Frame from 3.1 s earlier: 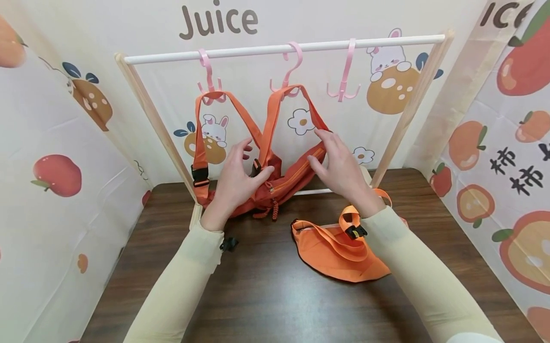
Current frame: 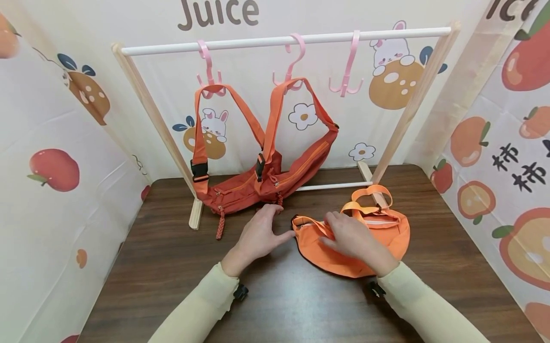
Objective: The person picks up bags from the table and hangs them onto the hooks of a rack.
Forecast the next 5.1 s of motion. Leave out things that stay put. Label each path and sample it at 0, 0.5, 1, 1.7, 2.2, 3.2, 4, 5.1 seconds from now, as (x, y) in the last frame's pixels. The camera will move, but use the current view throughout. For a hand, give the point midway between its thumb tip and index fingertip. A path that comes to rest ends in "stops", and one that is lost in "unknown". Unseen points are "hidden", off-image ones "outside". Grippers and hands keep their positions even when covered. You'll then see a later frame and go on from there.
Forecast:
bright orange waist bag: (351, 246) (351, 245) (351, 245) (352, 248) (352, 249) (340, 250) stops
left hand: (289, 222) (295, 222) (299, 222) (311, 217) (307, 212) (285, 202) (281, 201) (312, 181)
right hand: (324, 235) (331, 235) (333, 227) (321, 219) (314, 218) (335, 191) (352, 168) (320, 173)

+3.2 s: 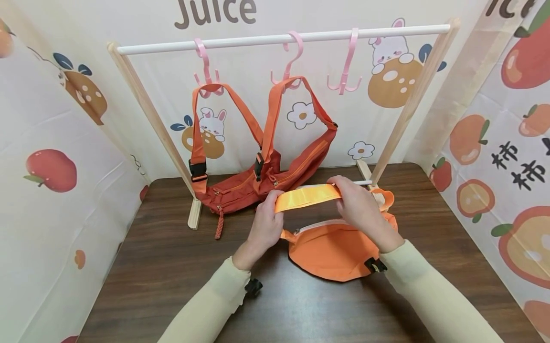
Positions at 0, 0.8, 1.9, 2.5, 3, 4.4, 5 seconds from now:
bright orange waist bag: (339, 250) (333, 249) (331, 251) (332, 252) (335, 250) (333, 239) (334, 224)
left hand: (284, 201) (280, 201) (311, 181) (317, 174) (309, 164) (312, 151) (318, 132)
right hand: (334, 190) (351, 167) (319, 172) (322, 171) (333, 165) (359, 138) (368, 117)

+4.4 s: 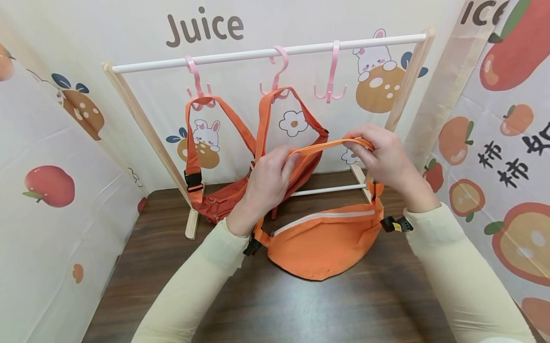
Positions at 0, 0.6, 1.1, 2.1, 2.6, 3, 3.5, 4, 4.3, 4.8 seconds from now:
bright orange waist bag: (325, 243) (325, 227) (324, 208) (325, 190) (324, 186) (324, 190) (323, 192) stops
left hand: (301, 157) (306, 139) (308, 121) (310, 95) (310, 94) (310, 96) (309, 98) (309, 104) (309, 107) (307, 111)
right hand: (346, 144) (353, 123) (359, 100) (359, 68) (356, 67) (354, 71) (351, 78) (350, 83) (349, 88) (347, 92)

